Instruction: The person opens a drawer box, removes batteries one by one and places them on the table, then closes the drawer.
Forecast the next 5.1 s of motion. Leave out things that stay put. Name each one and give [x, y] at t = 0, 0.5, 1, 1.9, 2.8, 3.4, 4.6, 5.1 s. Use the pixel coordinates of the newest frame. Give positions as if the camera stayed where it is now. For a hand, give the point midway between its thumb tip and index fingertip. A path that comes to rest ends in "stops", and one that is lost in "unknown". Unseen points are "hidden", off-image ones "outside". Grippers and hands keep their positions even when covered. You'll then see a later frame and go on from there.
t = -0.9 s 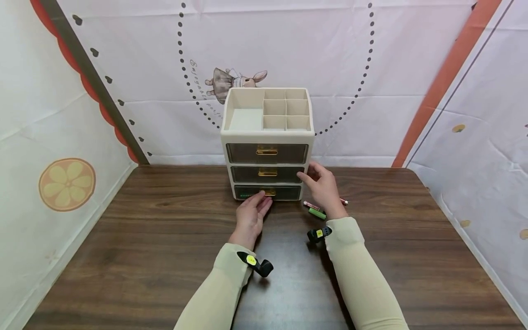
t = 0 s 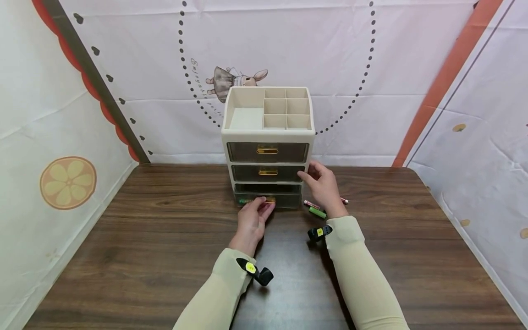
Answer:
translucent drawer with gold handle: [267, 197] [266, 208] [264, 216] stops
left hand: [260, 198] [258, 213] [256, 225] [257, 227] [258, 222] [253, 211] [247, 219] [246, 218]

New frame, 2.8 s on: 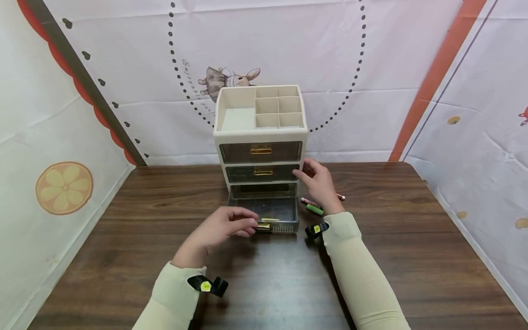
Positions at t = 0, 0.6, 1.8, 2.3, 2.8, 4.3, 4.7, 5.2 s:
green and gold battery: [235, 202] [235, 202] hidden hidden [247, 218] [212, 197] [209, 201] [211, 204]
left hand: [253, 221] [249, 211] [243, 218] [242, 218] [245, 218] [211, 195] [207, 200] [210, 201]

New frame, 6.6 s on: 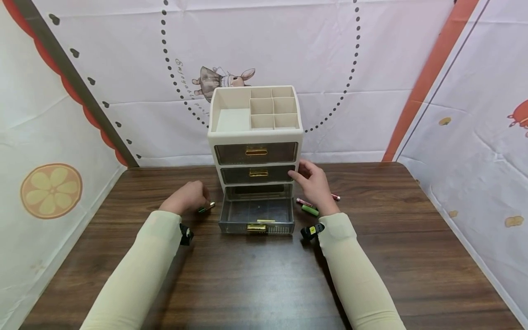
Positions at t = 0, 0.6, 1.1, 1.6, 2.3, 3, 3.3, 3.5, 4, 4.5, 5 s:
left hand: [204, 204] [206, 208] [204, 206] [206, 208] [211, 201] [232, 198] [244, 201] [249, 205] [258, 211] [264, 217] [268, 219]

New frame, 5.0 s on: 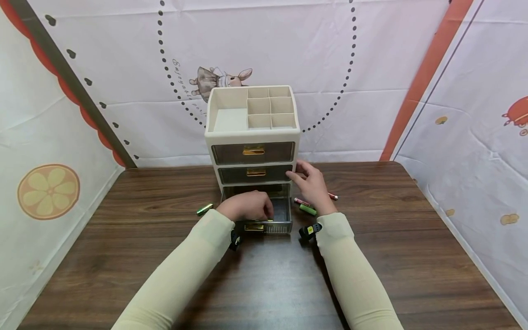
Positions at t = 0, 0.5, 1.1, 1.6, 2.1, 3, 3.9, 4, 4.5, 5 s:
yellow battery: [266, 221] [266, 221] [265, 220] [258, 213] [244, 205] [218, 201] [203, 210] [203, 210] [202, 219] [203, 220]
left hand: [266, 219] [265, 220] [264, 220] [258, 213] [245, 204] [218, 198] [202, 208] [201, 209] [201, 217] [202, 217]

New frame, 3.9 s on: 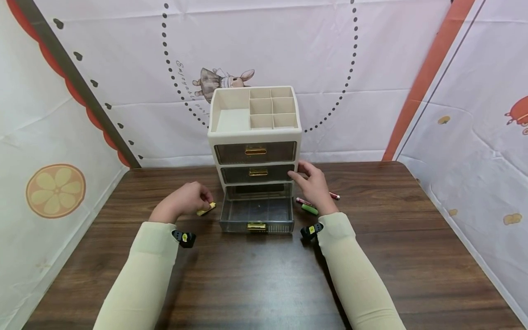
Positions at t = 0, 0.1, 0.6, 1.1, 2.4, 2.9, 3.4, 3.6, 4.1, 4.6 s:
yellow battery: [206, 209] [206, 209] [205, 218] stops

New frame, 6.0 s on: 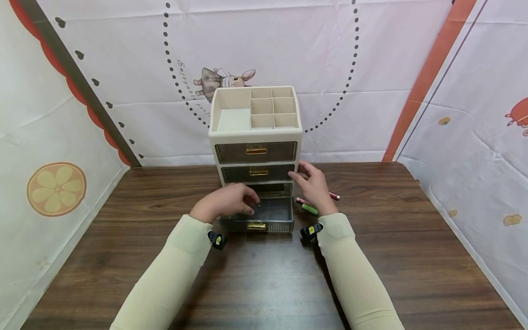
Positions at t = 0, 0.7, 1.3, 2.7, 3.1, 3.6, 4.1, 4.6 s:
black battery: hidden hidden hidden [253, 213] [242, 208] [227, 210] [213, 214] [202, 220]
left hand: [253, 209] [260, 215] [261, 220] [253, 211] [243, 205] [228, 206] [211, 211] [201, 216]

